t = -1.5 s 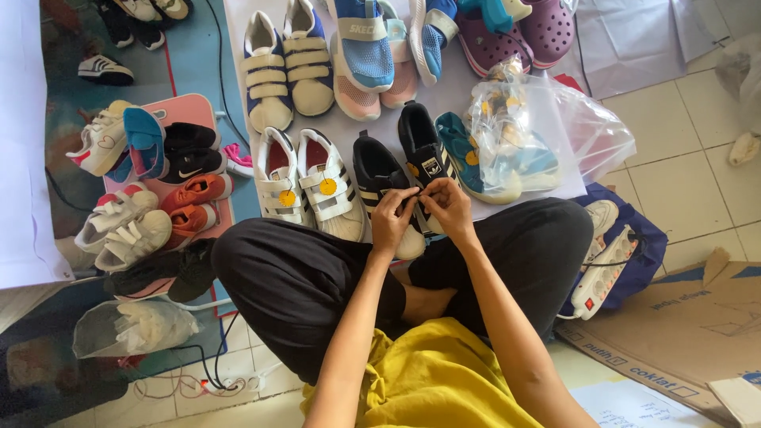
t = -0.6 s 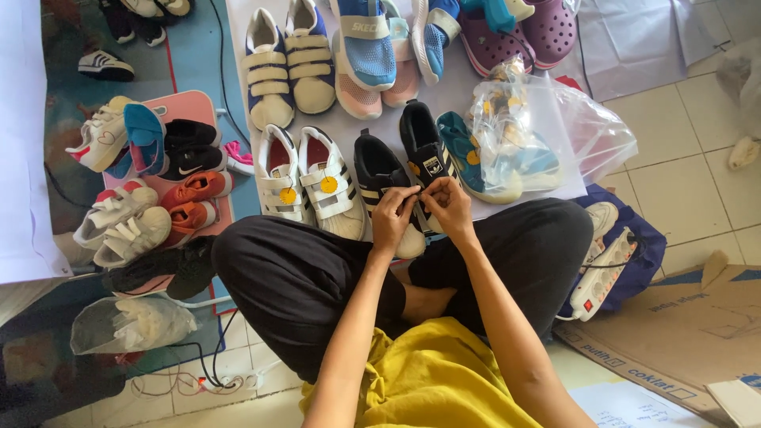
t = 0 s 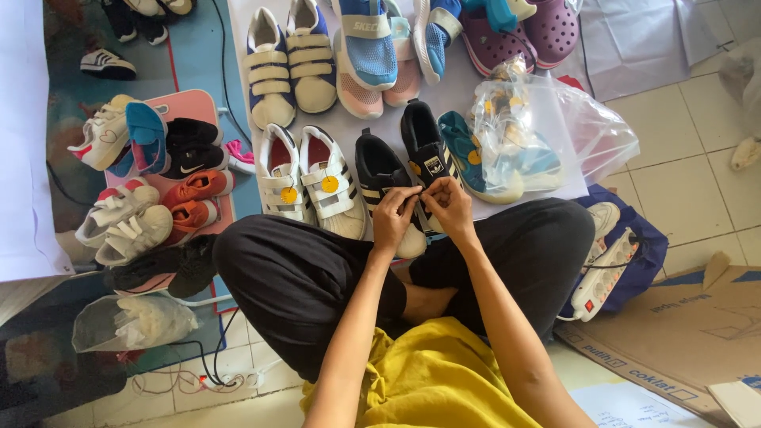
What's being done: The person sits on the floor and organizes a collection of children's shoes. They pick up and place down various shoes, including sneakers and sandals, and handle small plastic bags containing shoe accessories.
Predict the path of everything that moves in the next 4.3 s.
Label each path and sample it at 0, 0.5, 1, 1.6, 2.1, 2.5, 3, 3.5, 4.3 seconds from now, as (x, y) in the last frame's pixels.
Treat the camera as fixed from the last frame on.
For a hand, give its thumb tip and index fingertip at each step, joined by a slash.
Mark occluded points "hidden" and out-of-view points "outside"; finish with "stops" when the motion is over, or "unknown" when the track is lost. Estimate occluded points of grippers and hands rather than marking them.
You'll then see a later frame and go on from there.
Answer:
left hand: (419, 194)/(424, 186) (417, 194)/(423, 185) (415, 198)/(426, 189) (413, 206)/(423, 194) (409, 198)/(409, 187) (413, 202)/(412, 193) (410, 211)/(411, 201) (415, 197)/(414, 190) (393, 208)/(385, 192)
right hand: (424, 196)/(431, 189) (423, 195)/(429, 190) (423, 199)/(429, 193) (420, 205)/(423, 202) (421, 201)/(422, 189) (424, 204)/(421, 198) (419, 211)/(414, 200) (420, 196)/(421, 189) (429, 186)/(427, 182)

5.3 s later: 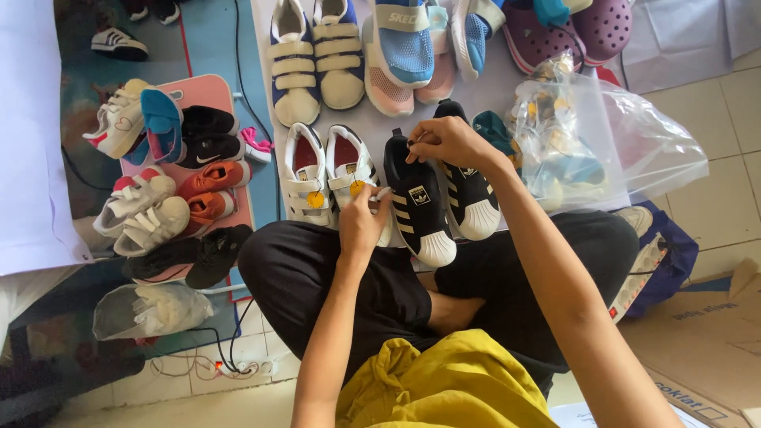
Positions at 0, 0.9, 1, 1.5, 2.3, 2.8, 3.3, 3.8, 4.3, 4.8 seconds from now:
round yellow tag on a string: (382, 194) (376, 187) (378, 185) (382, 189) (388, 195) (391, 191) (406, 200) (420, 209) (407, 200) (379, 181)
left hand: (390, 197)/(382, 195) (380, 191)/(376, 190) (381, 189)/(377, 190) (393, 192)/(387, 190) (395, 197)/(396, 193) (392, 196)/(388, 195) (390, 194)/(386, 194) (416, 208)/(412, 215) (399, 199)/(399, 205) (381, 181)/(378, 185)
right hand: (415, 151)/(414, 145) (399, 170)/(402, 162) (404, 169)/(408, 160) (403, 176)/(408, 168) (403, 173)/(404, 165) (413, 170)/(414, 160) (417, 166)/(416, 161) (422, 159)/(421, 157) (408, 156)/(411, 151) (399, 153)/(398, 147)

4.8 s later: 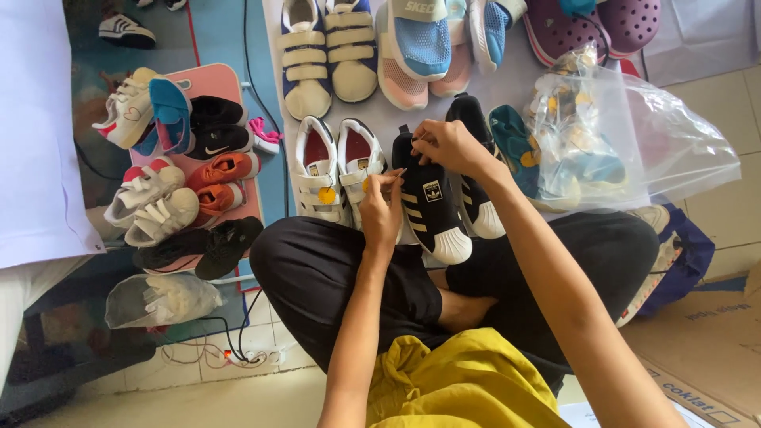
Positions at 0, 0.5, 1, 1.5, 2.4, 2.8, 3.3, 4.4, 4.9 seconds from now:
round yellow tag on a string: (396, 176) (395, 160) (401, 150) (395, 154) (440, 220) (443, 217) (428, 213) (424, 205) (407, 189)
left hand: (398, 176)/(395, 180) (395, 163)/(390, 166) (397, 154)/(391, 156) (392, 158)/(386, 159) (438, 214)/(431, 227) (450, 221)/(437, 209) (429, 172)/(440, 157) (437, 171)/(438, 167) (397, 146)/(396, 144)
right hand: (416, 147)/(415, 140) (422, 150)/(424, 141) (419, 170)/(424, 162) (412, 152)/(416, 143) (432, 168)/(434, 161) (443, 165)/(442, 160) (439, 173)/(437, 171) (444, 170)/(446, 170) (450, 169)/(442, 172)

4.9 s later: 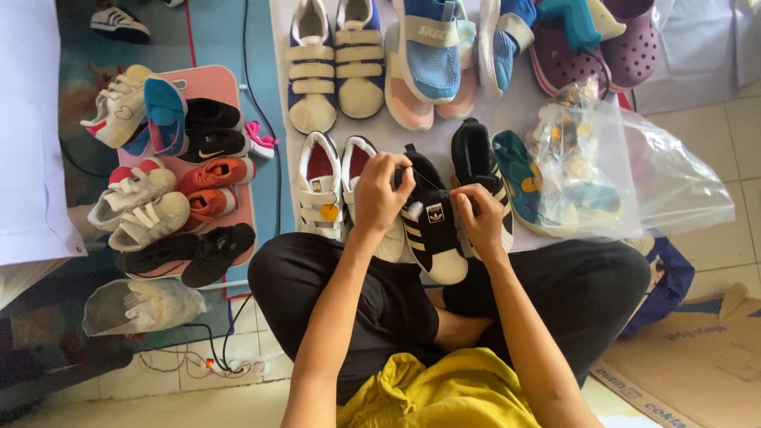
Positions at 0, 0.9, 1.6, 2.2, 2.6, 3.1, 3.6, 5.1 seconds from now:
round yellow tag on a string: (415, 210) hidden hidden (438, 213) (442, 217) (444, 200) (422, 197) hidden
left hand: (408, 167)/(408, 165) (422, 172)/(420, 166) (417, 167)/(415, 162) (428, 174)/(426, 170) (424, 170)/(421, 164) (422, 170)/(420, 164) (419, 166)/(418, 161) (421, 173)/(418, 169)
right hand: (459, 192)/(451, 195) (456, 189)/(449, 192) (424, 218)/(426, 211) (435, 212)/(437, 210) (448, 213)/(448, 208) (445, 206)/(450, 200) (423, 215)/(427, 210) (479, 208)/(479, 207)

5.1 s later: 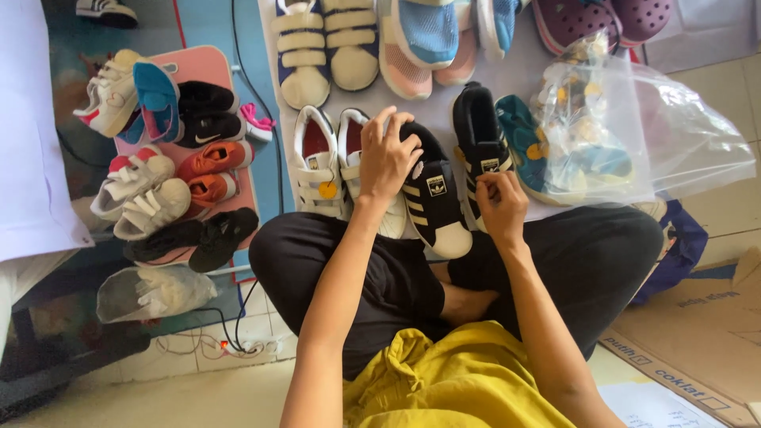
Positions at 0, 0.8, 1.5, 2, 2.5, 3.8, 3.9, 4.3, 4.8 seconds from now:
left hand: (420, 147)/(416, 143) (418, 137)/(418, 138) (443, 177)/(436, 145) (408, 160)/(409, 142) (405, 150)/(407, 145) (386, 161)/(411, 151) (383, 159)/(411, 149) (382, 157)/(409, 155) (387, 156)/(414, 157)

